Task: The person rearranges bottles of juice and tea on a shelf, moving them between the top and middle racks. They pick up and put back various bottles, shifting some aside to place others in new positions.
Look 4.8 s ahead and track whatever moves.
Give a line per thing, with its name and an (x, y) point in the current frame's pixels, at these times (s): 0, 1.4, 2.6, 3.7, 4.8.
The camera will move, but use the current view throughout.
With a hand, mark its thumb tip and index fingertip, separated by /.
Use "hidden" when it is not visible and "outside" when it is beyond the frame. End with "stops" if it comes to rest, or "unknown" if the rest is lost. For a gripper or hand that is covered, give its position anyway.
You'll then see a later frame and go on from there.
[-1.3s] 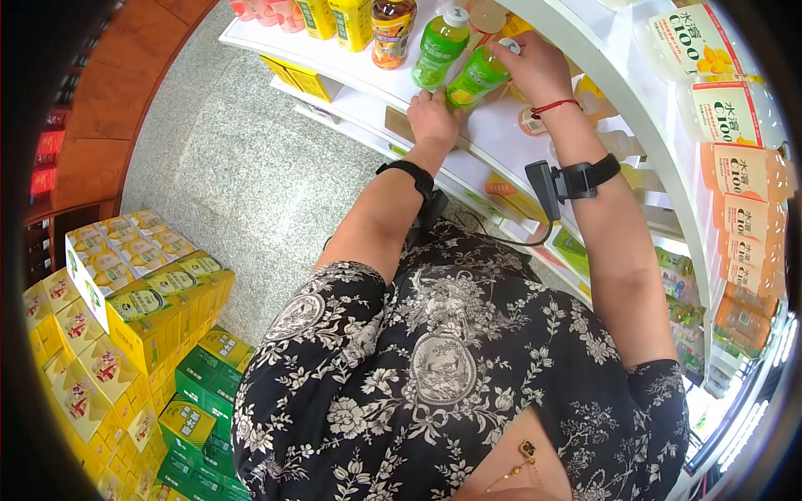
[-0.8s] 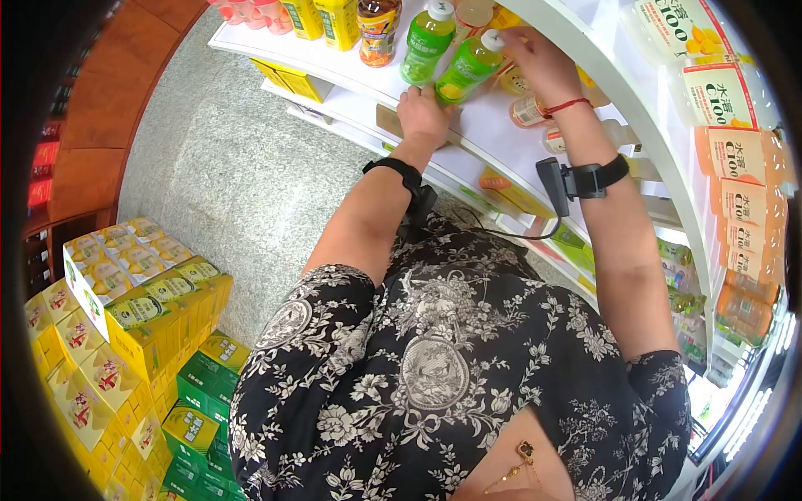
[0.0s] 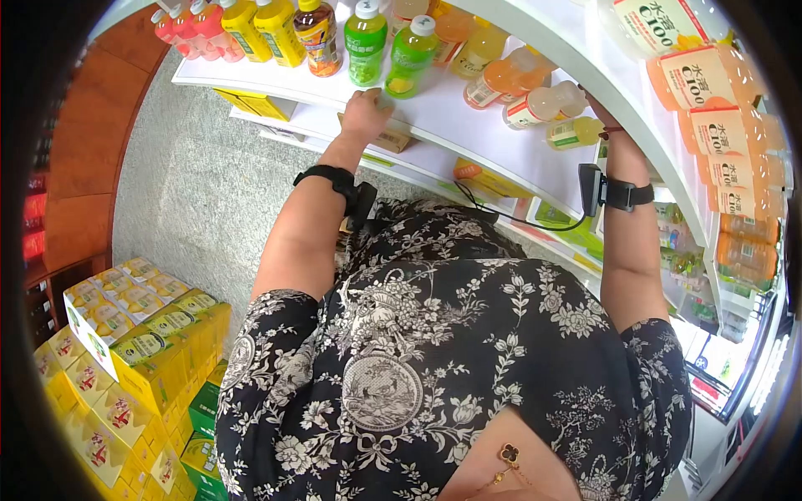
orange C100 juice bottle: (494, 81) (451, 93) (450, 84) stops
left hand: (392, 109)/(378, 92) (445, 124)/(413, 97) (436, 121)/(421, 109) (431, 119)/(421, 96) (432, 119)/(421, 104)
right hand: (585, 64)/(594, 54) (467, 74)/(468, 52) (463, 70)/(467, 46) (460, 73)/(475, 57) (467, 75)/(457, 55)

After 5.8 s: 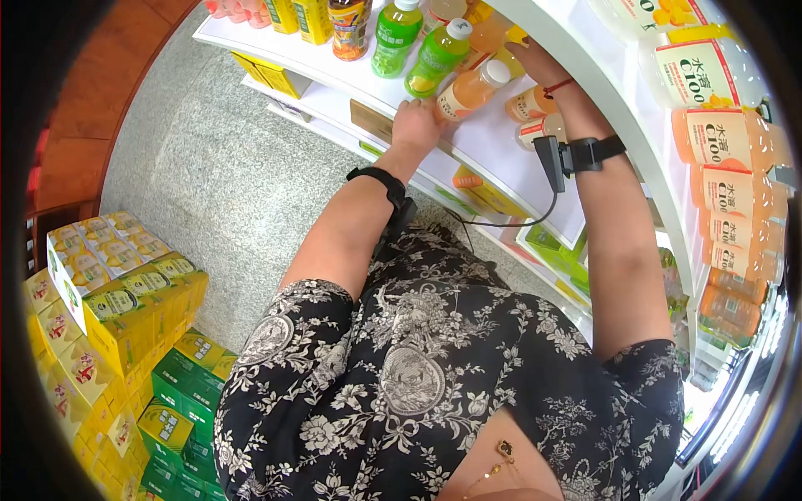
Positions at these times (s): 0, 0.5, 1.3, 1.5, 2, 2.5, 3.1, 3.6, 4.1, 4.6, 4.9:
orange C100 juice bottle: (530, 103) (530, 103) (527, 98) (516, 103) (507, 119) (502, 122) (496, 123) (500, 122) (501, 117) stops
left hand: (444, 121)/(433, 107) (447, 125)/(433, 104) (450, 127)/(437, 103) (449, 125)/(439, 105) (457, 120)/(439, 108) (452, 120)/(433, 105) (470, 143)/(460, 125) (470, 146)/(457, 128) (479, 148)/(464, 133) (481, 140)/(468, 128) (476, 137)/(462, 124)
right hand: (510, 40)/(519, 24) (495, 31)/(498, 13) (529, 82)/(539, 65) (528, 94)/(538, 74) (527, 112)/(529, 90) (523, 116)/(526, 93) (518, 117)/(529, 97) (528, 125)/(521, 105) (523, 117)/(527, 94) (525, 110)/(527, 86) (527, 109)/(529, 85)

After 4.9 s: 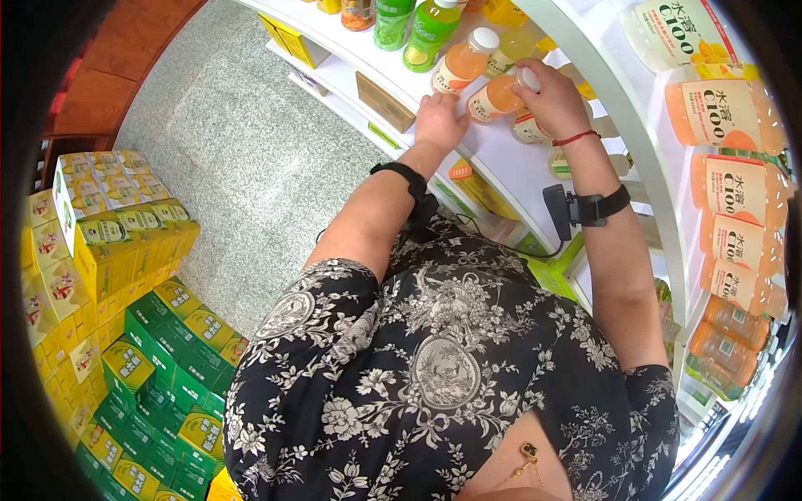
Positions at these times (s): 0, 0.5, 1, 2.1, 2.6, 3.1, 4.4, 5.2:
orange C100 juice bottle: hidden hidden hidden hidden (547, 83) (543, 89) (536, 115) (539, 134)
left hand: (468, 117)/(457, 103) (447, 98)/(432, 80) (445, 90)/(435, 75) (461, 119)/(455, 105) (463, 117)/(456, 103) (456, 121)/(448, 107) (484, 146)/(477, 126) (525, 155)/(517, 121)
right hand: (516, 85)/(522, 63) (516, 83)/(523, 63) (514, 83)/(523, 62) (508, 80)/(520, 63) (535, 76)/(548, 60) (554, 77)/(573, 59) (564, 114)/(567, 87) (560, 156)/(568, 116)

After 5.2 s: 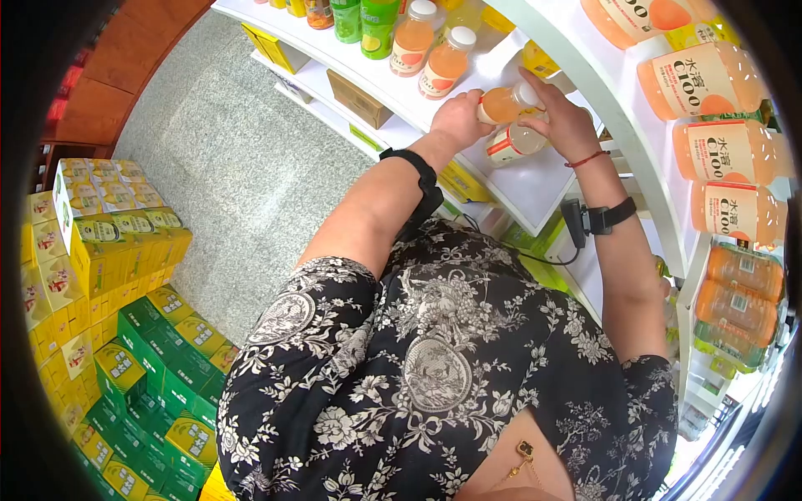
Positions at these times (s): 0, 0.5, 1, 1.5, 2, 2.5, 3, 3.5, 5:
orange C100 juice bottle: (504, 104) (493, 105) (484, 102) (479, 94) (479, 93) (486, 95) stops
cloudy white C100 bottle with red-edged label: (516, 143) (516, 143) (516, 143) (516, 143) (516, 143) (516, 143) (526, 126) (520, 121) (514, 123)
left hand: (495, 130)/(485, 99) (488, 133)/(478, 102) (467, 134)/(450, 119) (459, 123)/(446, 115) (459, 121)/(445, 111) (444, 121)/(433, 102) (439, 118)/(433, 103) (438, 121)/(436, 103) (431, 123)/(433, 104)
right hand: (525, 120)/(524, 77) (523, 109)/(526, 75) (496, 90)/(505, 69) (488, 81)/(501, 60) (489, 81)/(502, 58) (534, 80)/(543, 64) (547, 123)/(558, 104) (537, 114)/(550, 96) (541, 104)/(562, 103)

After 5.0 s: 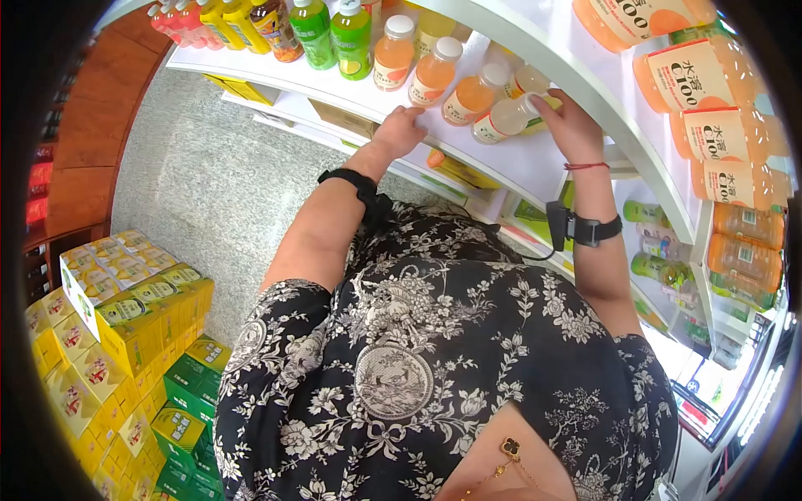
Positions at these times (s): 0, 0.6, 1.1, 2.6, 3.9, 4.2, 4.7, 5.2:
yellow-green juice bottle: (539, 113) (545, 114) (546, 133) (581, 146) stops
cloudy white C100 lemon bottle: (528, 83) (528, 83) (528, 83) (531, 85) (539, 146) (539, 144) (550, 145) (550, 145)
left hand: (424, 132)/(420, 111) (423, 136)/(420, 115) (422, 137)/(417, 114) (423, 138)/(415, 115) (419, 132)/(420, 118) (347, 41)/(343, 36) outside outside
right hand: (531, 100)/(550, 91) (569, 104)/(578, 94) (568, 117)/(578, 103) (543, 72)/(549, 51) (558, 138)/(570, 122) (556, 134)/(570, 118) (583, 143)/(592, 133) (593, 184)/(599, 171)

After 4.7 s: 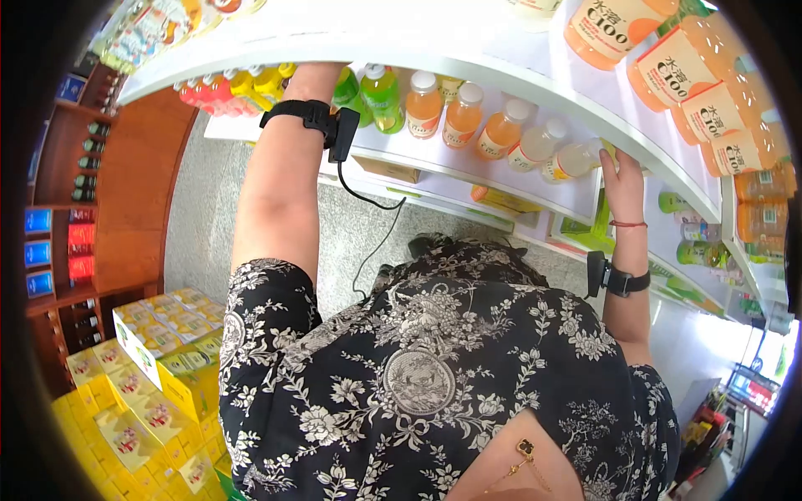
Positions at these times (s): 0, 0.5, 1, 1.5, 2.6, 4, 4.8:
pale C100 bottle with white cap: hidden hidden hidden hidden hidden (603, 204) (613, 173)
left hand: (372, 29)/(365, 11) (372, 28)/(368, 10) (363, 23)/(361, 8) outside (360, 39)/(368, 42) (622, 199)/(604, 168) (628, 192)/(618, 163)
right hand: (602, 154)/(608, 142) (621, 190)/(623, 176) (608, 193)/(609, 182) (598, 194)/(599, 186) (588, 183)/(591, 172) (592, 236)/(608, 196) (573, 190)/(591, 169)

